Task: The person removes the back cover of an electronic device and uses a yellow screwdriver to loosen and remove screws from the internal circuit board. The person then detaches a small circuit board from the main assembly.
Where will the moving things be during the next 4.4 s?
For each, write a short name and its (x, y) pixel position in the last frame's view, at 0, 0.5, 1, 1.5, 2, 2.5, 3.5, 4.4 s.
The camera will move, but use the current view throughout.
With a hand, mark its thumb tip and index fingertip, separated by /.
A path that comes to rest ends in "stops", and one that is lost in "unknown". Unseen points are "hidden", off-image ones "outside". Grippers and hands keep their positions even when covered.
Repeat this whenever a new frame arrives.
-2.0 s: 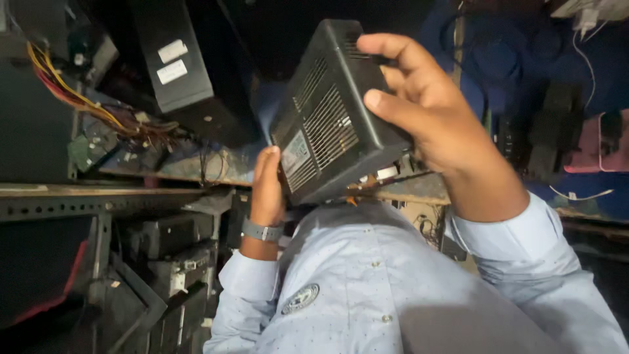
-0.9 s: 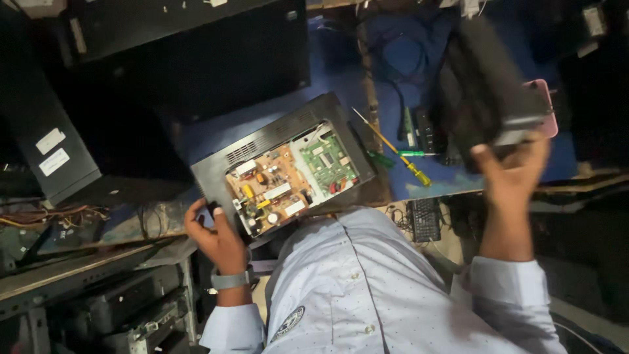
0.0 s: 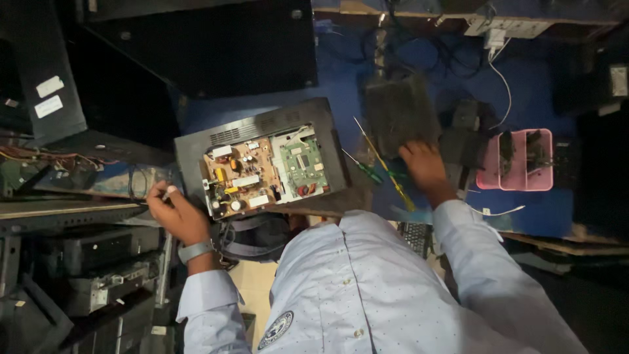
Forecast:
black plastic back cover: (401, 113) (403, 109) (418, 137) (399, 104) (402, 93) (402, 96) (368, 81) (368, 81)
left hand: (171, 188)/(166, 184) (191, 202)/(173, 197) (356, 217)/(341, 183) (313, 213)/(309, 195) (243, 229)/(239, 218) (238, 239)/(231, 230) (187, 196)/(181, 190) (173, 186)/(169, 167)
right hand: (409, 162)/(401, 152) (408, 162)/(405, 147) (415, 206)/(423, 192) (408, 168)/(398, 150) (418, 137)/(422, 133) (413, 141)/(422, 125) (337, 174)/(340, 170) (356, 129)/(360, 120)

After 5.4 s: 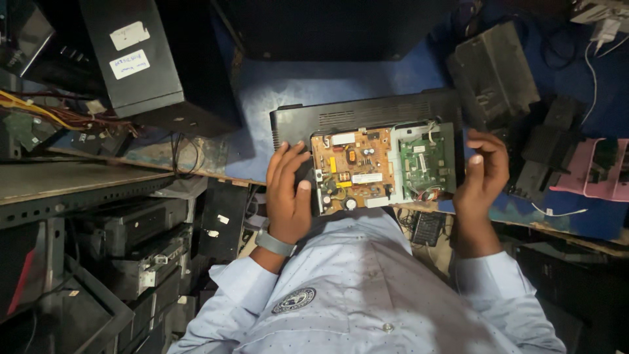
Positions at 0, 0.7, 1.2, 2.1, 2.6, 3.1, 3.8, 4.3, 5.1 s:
black electronic device with circuit boards: (367, 157) (362, 167) (360, 172) (365, 168) stops
left hand: (306, 179)/(306, 154) (307, 180)/(305, 160) (310, 181)/(307, 160) (311, 180)/(301, 157) (310, 182)/(302, 159) (314, 184)/(304, 159) (315, 182)/(303, 156) (339, 198)/(322, 153) (303, 195)/(299, 170)
right hand: (475, 154)/(470, 145) (451, 150)/(461, 139) (411, 158)/(407, 144) (417, 149)/(417, 143) (416, 147)/(415, 144) (440, 132)/(439, 127) (435, 152)/(441, 140) (444, 134)/(444, 130) (437, 139)/(457, 109)

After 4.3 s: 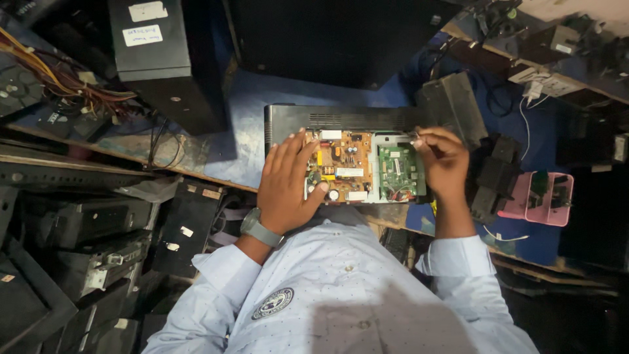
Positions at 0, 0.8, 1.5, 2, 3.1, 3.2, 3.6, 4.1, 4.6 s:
long yellow screwdriver: (433, 207) (433, 207) (434, 202) (434, 199) (480, 174) (497, 165) (363, 107) (354, 97) (355, 103)
left hand: (325, 183)/(314, 140) (293, 175)/(291, 154) (227, 196)/(223, 191) (231, 196)/(227, 189) (350, 159)/(358, 115) (344, 171)/(362, 134) (319, 164)/(327, 151) stops
right hand: (415, 143)/(416, 140) (409, 148)/(427, 122) (443, 191)/(449, 187) (428, 205)/(448, 203) unknown

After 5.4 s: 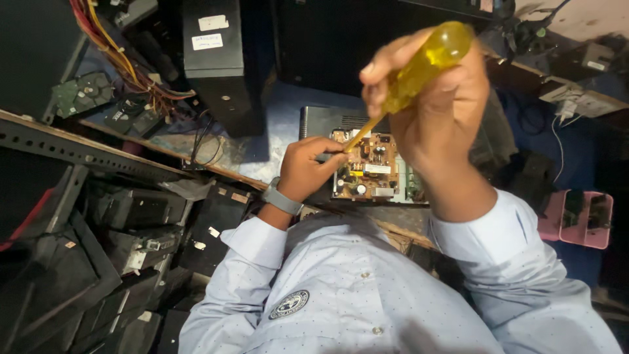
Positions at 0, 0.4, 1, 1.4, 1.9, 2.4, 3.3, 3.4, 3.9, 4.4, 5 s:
long yellow screwdriver: (393, 100) (385, 107) (393, 99) (395, 95) (393, 100) (375, 104) (371, 101) (374, 101) (363, 118) (294, 144) (367, 118)
left hand: (347, 156)/(345, 147) (359, 156)/(357, 142) (356, 150)/(359, 132) (361, 151)/(355, 133) (356, 149)/(354, 132) (353, 151)/(349, 132) (354, 150)/(352, 130) (352, 151)/(351, 128) (358, 156)/(348, 143) (338, 147)/(335, 137) (333, 169)/(333, 156)
right hand: (450, 85)/(405, 66) (426, 108)/(397, 76) (414, 109)/(405, 63) (372, 111)/(396, 74) (353, 125)/(366, 97) (358, 128)/(348, 103) (350, 140)/(352, 117) (353, 140)/(349, 115) (368, 142)/(359, 131) (344, 169)/(345, 160) (344, 169)/(344, 160)

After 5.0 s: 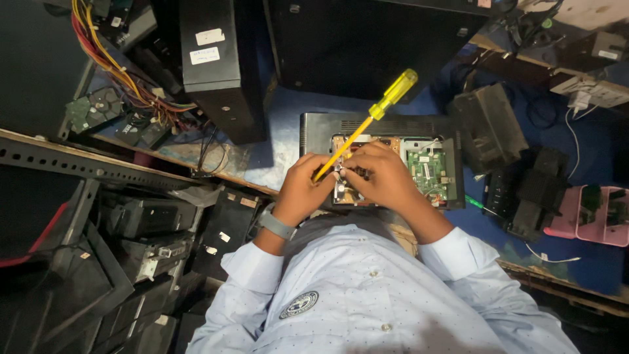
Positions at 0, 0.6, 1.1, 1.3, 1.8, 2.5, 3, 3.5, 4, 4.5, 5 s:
long yellow screwdriver: (366, 124) (361, 120) (362, 120) (363, 122) (349, 114) (312, 111) (276, 148) (249, 207) (245, 202) (255, 201) (342, 223)
left hand: (333, 175)/(333, 162) (340, 175)/(339, 169) (340, 174)/(339, 171) (339, 175)/(340, 171) (332, 172)/(333, 169) (313, 169)/(311, 164) (294, 205)/(293, 202) (276, 256)/(276, 249) (263, 252)/(263, 244) (256, 246)/(255, 239) (290, 243)/(290, 230)
right hand: (344, 174)/(344, 165) (344, 177)/(343, 167) (341, 174)/(344, 168) (341, 174)/(346, 169) (383, 179)/(386, 177) (409, 206)/(410, 199) (407, 207)/(409, 199) (404, 41)/(407, 39) (238, 34)/(239, 24) (285, 26)/(281, 21) (353, 244)/(351, 212)

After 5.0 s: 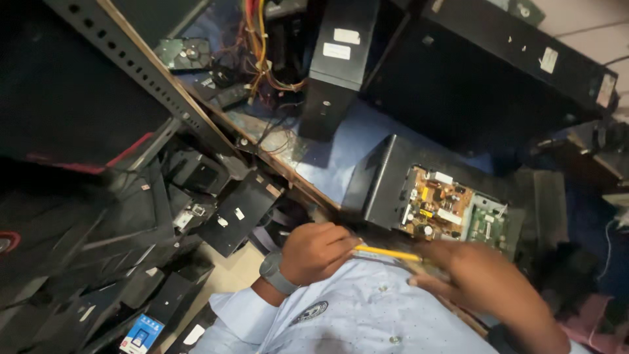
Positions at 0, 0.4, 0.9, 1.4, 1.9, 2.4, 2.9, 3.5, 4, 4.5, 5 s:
long yellow screwdriver: (408, 257) (426, 271) (451, 273) (453, 264) (435, 255) (417, 255) (418, 268) (483, 294) (558, 329) (554, 325) (577, 305)
left hand: (353, 254)/(358, 242) (299, 170)/(300, 164) (319, 166)/(317, 159) (327, 162)/(325, 158) (334, 179)/(338, 170) (334, 192)/(338, 183) (342, 205)/(347, 196) (371, 208)/(369, 193) (388, 225)/(390, 212) (397, 229)/(400, 216) (408, 235)/(408, 220)
right hand: (411, 279)/(414, 250) (461, 309)/(460, 287) (483, 323)/(483, 305) (484, 317)/(482, 297) (471, 302)/(465, 281) (454, 300)/(451, 279) (461, 307)/(447, 300) outside/(551, 340) outside outside outside

